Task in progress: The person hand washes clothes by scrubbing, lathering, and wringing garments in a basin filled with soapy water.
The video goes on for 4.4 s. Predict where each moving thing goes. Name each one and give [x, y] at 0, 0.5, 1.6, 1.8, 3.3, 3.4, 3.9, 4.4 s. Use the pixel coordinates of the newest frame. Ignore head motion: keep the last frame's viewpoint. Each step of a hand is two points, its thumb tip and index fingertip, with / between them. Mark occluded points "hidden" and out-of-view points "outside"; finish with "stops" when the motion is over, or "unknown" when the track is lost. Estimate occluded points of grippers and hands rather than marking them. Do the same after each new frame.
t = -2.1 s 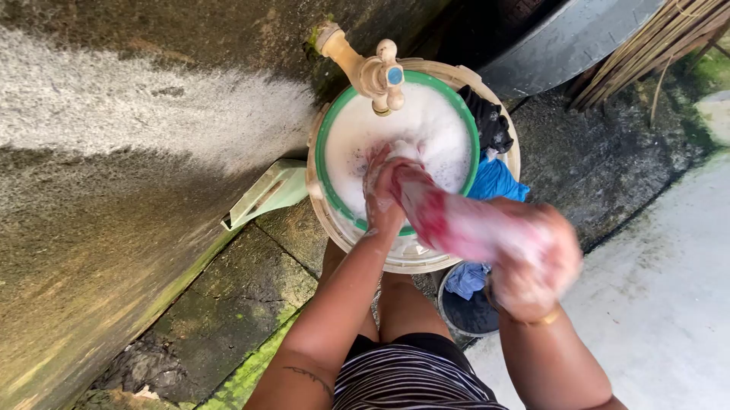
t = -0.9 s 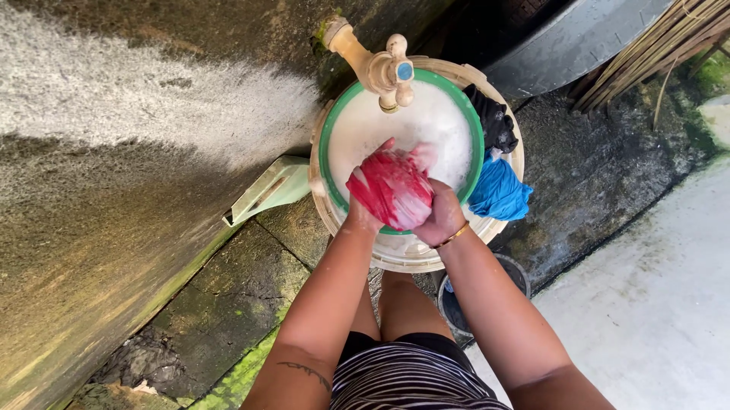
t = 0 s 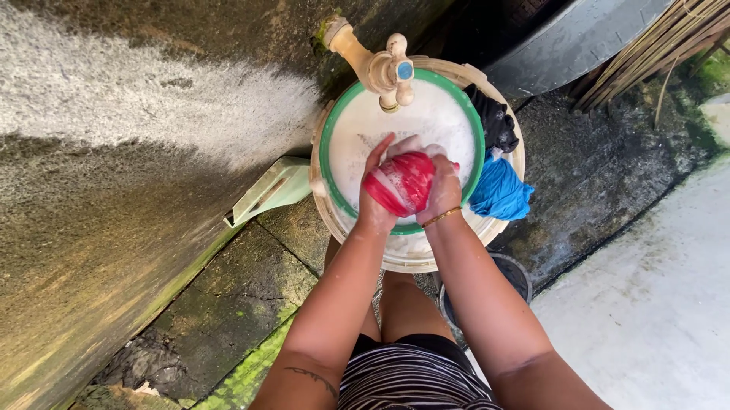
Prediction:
red garment: [401, 183] [408, 184] [416, 190] [405, 200] [479, 163] stops
left hand: [382, 158]/[385, 136] [388, 174]/[392, 158] [450, 175]/[425, 184] [447, 187]/[418, 194] [473, 229]/[486, 211] [469, 260]/[485, 243] [453, 338]/[471, 329] [436, 301]/[447, 291]
right hand: [430, 156]/[425, 154] [436, 147]/[444, 148] [370, 219]/[380, 231] [363, 238]/[378, 237] [477, 220]/[497, 202] [473, 243]/[485, 228] [447, 338]/[470, 323] [435, 311]/[445, 304]

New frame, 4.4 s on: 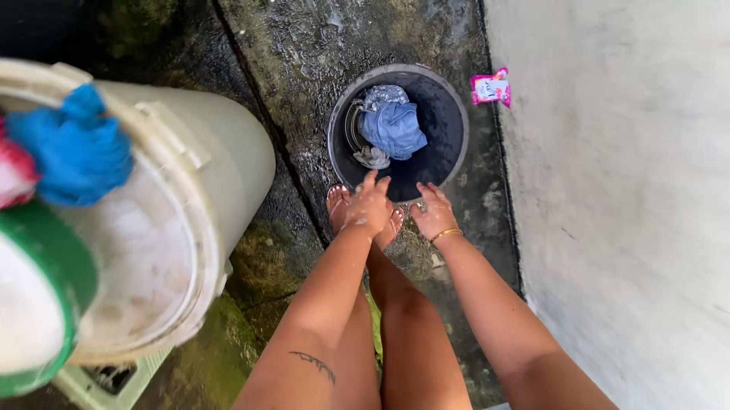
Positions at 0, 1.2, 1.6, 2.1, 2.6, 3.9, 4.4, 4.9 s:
navy and white patterned garment: [384, 97] [381, 158] [234, 403] outside outside outside outside outside
pale lilac-grey garment: [371, 156] [391, 193] [305, 403] outside outside outside hidden hidden
left hand: [388, 206]/[389, 179] [361, 165]/[363, 155] [237, 366]/[258, 338] outside outside outside outside/[13, 392] outside
right hand: [413, 206]/[419, 182] [388, 205]/[391, 199] outside outside outside outside outside [3, 369]/outside

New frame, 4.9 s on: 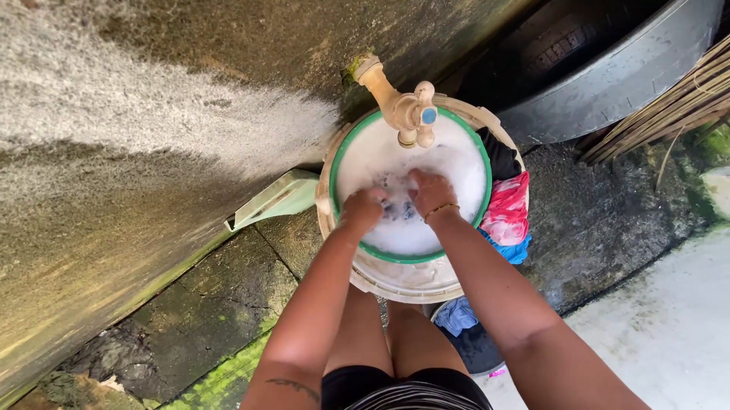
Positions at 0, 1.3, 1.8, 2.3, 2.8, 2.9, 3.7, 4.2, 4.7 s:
navy and white patterned garment: [395, 205] [402, 186] [416, 198] [407, 182] [398, 194] [391, 193] [400, 208] [406, 195] [401, 206]
left hand: [376, 207]/[385, 195] [389, 208]/[401, 174] [357, 195]/[367, 173] [356, 173]/[357, 162] [387, 180]/[395, 182] [370, 174]/[378, 175] [371, 177]/[380, 174] [408, 190]/[418, 187] [378, 176]/[409, 185]
right hand: [411, 192]/[411, 176] [446, 198]/[450, 171] [464, 182]/[453, 194] [461, 185]/[469, 165] [430, 184]/[427, 171] [418, 193]/[422, 184] [426, 204]/[437, 197] [403, 201]/[409, 210] [422, 196]/[428, 204]

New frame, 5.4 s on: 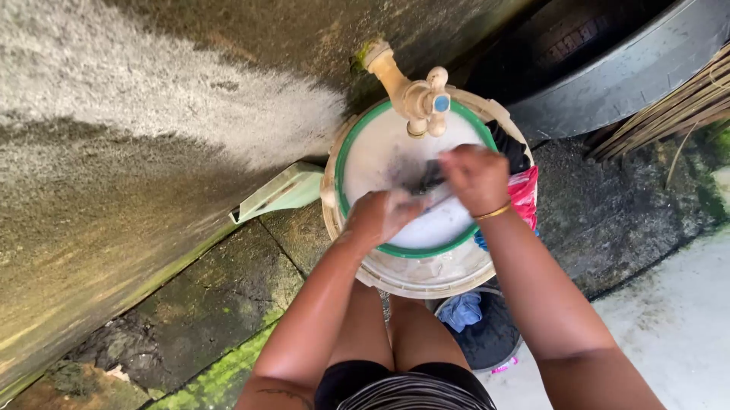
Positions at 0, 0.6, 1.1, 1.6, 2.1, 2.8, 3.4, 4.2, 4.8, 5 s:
navy and white patterned garment: [424, 189] [407, 201] [412, 225] [415, 196] [428, 191] [407, 199] [416, 206] [440, 235] [418, 234] [462, 267]
left hand: [426, 195]/[414, 204] [394, 203]/[401, 190] [400, 177]/[409, 175] [401, 175]/[405, 178] [406, 184]/[408, 183] [407, 186]/[412, 186] [408, 174]/[420, 174] [445, 220]/[443, 223] [408, 180]/[421, 180] [418, 196]/[441, 188]
right hand: [446, 153]/[451, 162] [448, 199]/[440, 183] [391, 250]/[418, 234] [422, 189]/[433, 198] [435, 207]/[433, 164] [437, 203]/[433, 171] [404, 177]/[418, 186] [469, 168]/[472, 186] [435, 279]/[440, 276] [409, 249]/[415, 258]

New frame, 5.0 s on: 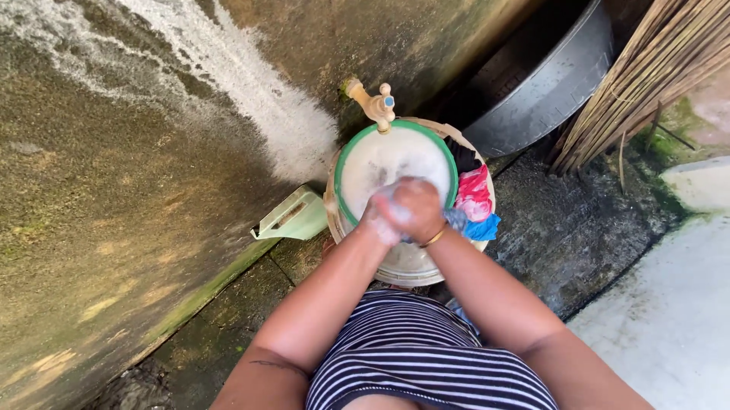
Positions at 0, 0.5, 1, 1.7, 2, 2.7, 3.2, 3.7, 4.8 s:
navy and white patterned garment: [428, 223] [425, 181] [395, 180] [407, 188] [409, 188] [405, 199] [416, 176] [395, 189] [409, 185]
left hand: [390, 183]/[408, 179] [401, 161]/[407, 170] [404, 168]/[415, 174] [404, 167]/[413, 165] [398, 152]/[408, 166] [409, 165]/[415, 171] [410, 168]/[415, 165] [375, 164]/[395, 172] [419, 197]/[424, 167]
right hand: [381, 199]/[385, 204] [461, 149]/[460, 159] [394, 186]/[405, 192] [373, 200]/[396, 202] [400, 171]/[411, 155] [408, 149]/[419, 164] [421, 194]/[433, 168] [426, 178]/[430, 179] [415, 208]/[434, 185]

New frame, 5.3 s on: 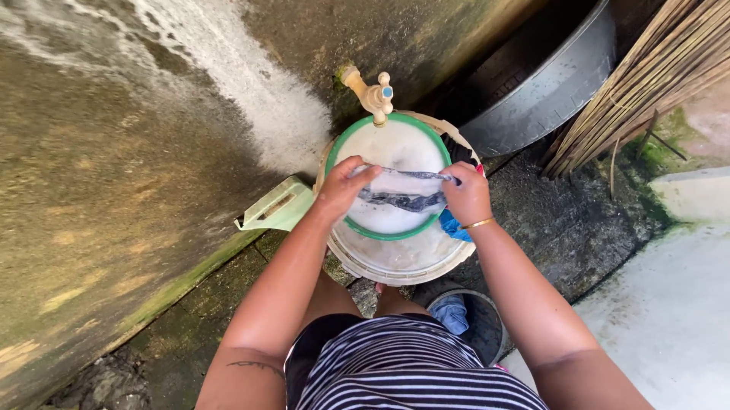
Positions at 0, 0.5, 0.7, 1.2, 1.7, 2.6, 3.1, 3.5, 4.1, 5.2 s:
navy and white patterned garment: [403, 190] [391, 219] [386, 210] [377, 201] [385, 204] [388, 193] [382, 208] [392, 194] [387, 203] [384, 207]
left hand: [380, 171]/[375, 177] [370, 191]/[360, 198] [364, 172]/[371, 180] [385, 199]/[387, 192] [372, 184]/[383, 188] [392, 204]/[386, 191] [373, 194]/[388, 203] [373, 167]/[389, 177] [387, 193]/[397, 193] [367, 190]/[361, 190]
right hand: [447, 180]/[444, 175] [411, 198]/[421, 190] [410, 194]/[416, 190] [370, 211]/[376, 215] [340, 225]/[361, 226] [407, 199]/[403, 186] [359, 224]/[374, 218] [402, 191]/[403, 171] [373, 205]/[384, 209] [401, 195]/[412, 192]

